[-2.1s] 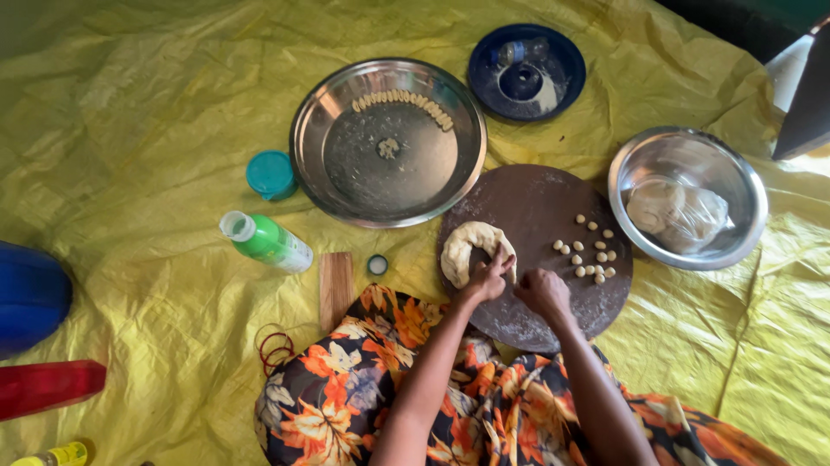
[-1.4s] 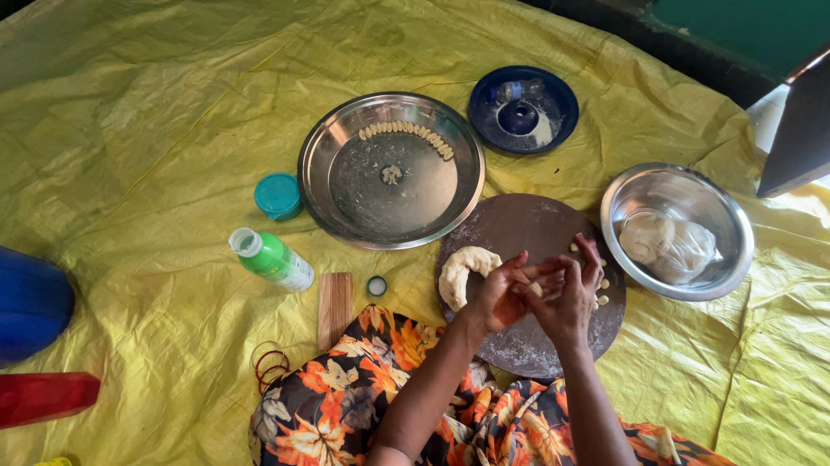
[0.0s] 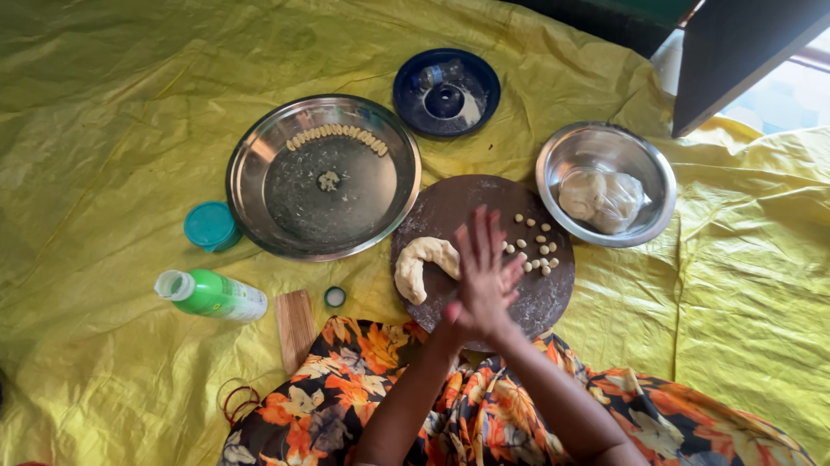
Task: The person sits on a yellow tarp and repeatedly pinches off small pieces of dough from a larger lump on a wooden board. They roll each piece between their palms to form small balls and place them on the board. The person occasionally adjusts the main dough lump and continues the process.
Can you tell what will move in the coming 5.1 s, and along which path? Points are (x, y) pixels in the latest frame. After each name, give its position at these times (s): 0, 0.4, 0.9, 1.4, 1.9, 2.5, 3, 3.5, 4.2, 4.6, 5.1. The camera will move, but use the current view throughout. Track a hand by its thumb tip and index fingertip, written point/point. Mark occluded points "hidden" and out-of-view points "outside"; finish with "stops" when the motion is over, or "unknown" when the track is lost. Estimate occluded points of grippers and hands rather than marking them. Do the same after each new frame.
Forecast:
small dough ball: hidden hidden (503, 273) (486, 267) (492, 260) (479, 267) hidden hidden hidden hidden hidden
left hand: (471, 266)/(484, 233) (421, 237)/(457, 212) (497, 256)/(516, 248) (461, 241)/(463, 234) (486, 255)/(492, 252) (479, 266)/(479, 258) (448, 239)/(452, 232) (491, 258)/(503, 260) (477, 261)/(487, 249) (524, 285)/(535, 267) (498, 260)/(498, 237)
right hand: (450, 311)/(465, 234) (428, 335)/(435, 264) (558, 230)/(563, 207) (492, 272)/(481, 261) (493, 270)/(488, 249) (489, 277)/(489, 268) (462, 282)/(473, 240) (516, 242)/(494, 233) (505, 262)/(481, 271) (552, 251)/(537, 239) (505, 259)/(474, 259)

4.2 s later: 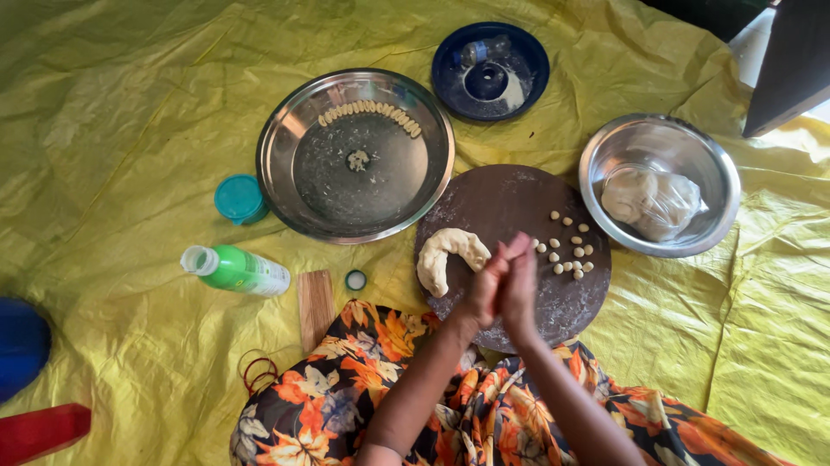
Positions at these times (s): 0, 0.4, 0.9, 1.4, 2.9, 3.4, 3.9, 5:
small dough ball: hidden hidden hidden hidden hidden hidden (537, 243) (575, 247)
left hand: (501, 253)/(513, 240) (548, 283)/(562, 264) (523, 255)/(526, 229) (536, 274)/(538, 233) (565, 301)/(561, 241) (547, 263)/(539, 218) (483, 230)/(478, 211) (481, 239)/(472, 226)
right hand: (530, 257)/(504, 263) (584, 252)/(569, 235) (531, 255)/(498, 250) (518, 260)/(480, 253) (571, 235)/(542, 229) (544, 248)/(528, 237) (543, 252)/(543, 232) (581, 247)/(586, 237)

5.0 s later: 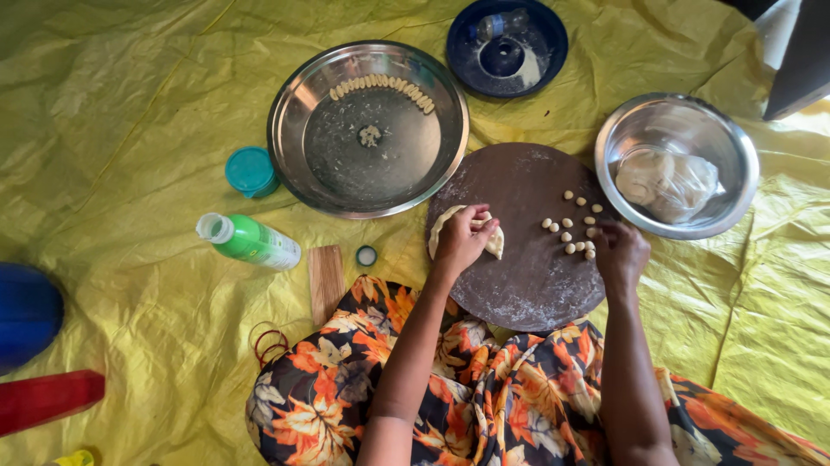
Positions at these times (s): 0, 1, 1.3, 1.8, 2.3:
small pinch of dough: (482, 223) (513, 254) (516, 252) hidden hidden
left hand: (496, 221)/(487, 208) (514, 248)/(513, 250) (511, 245)/(512, 245) (476, 211)/(483, 209) (527, 260)/(540, 230)
right hand: (598, 232)/(604, 222) (517, 257)/(514, 242) (520, 252)/(520, 246) (532, 259)/(538, 218) (536, 242)/(517, 239)

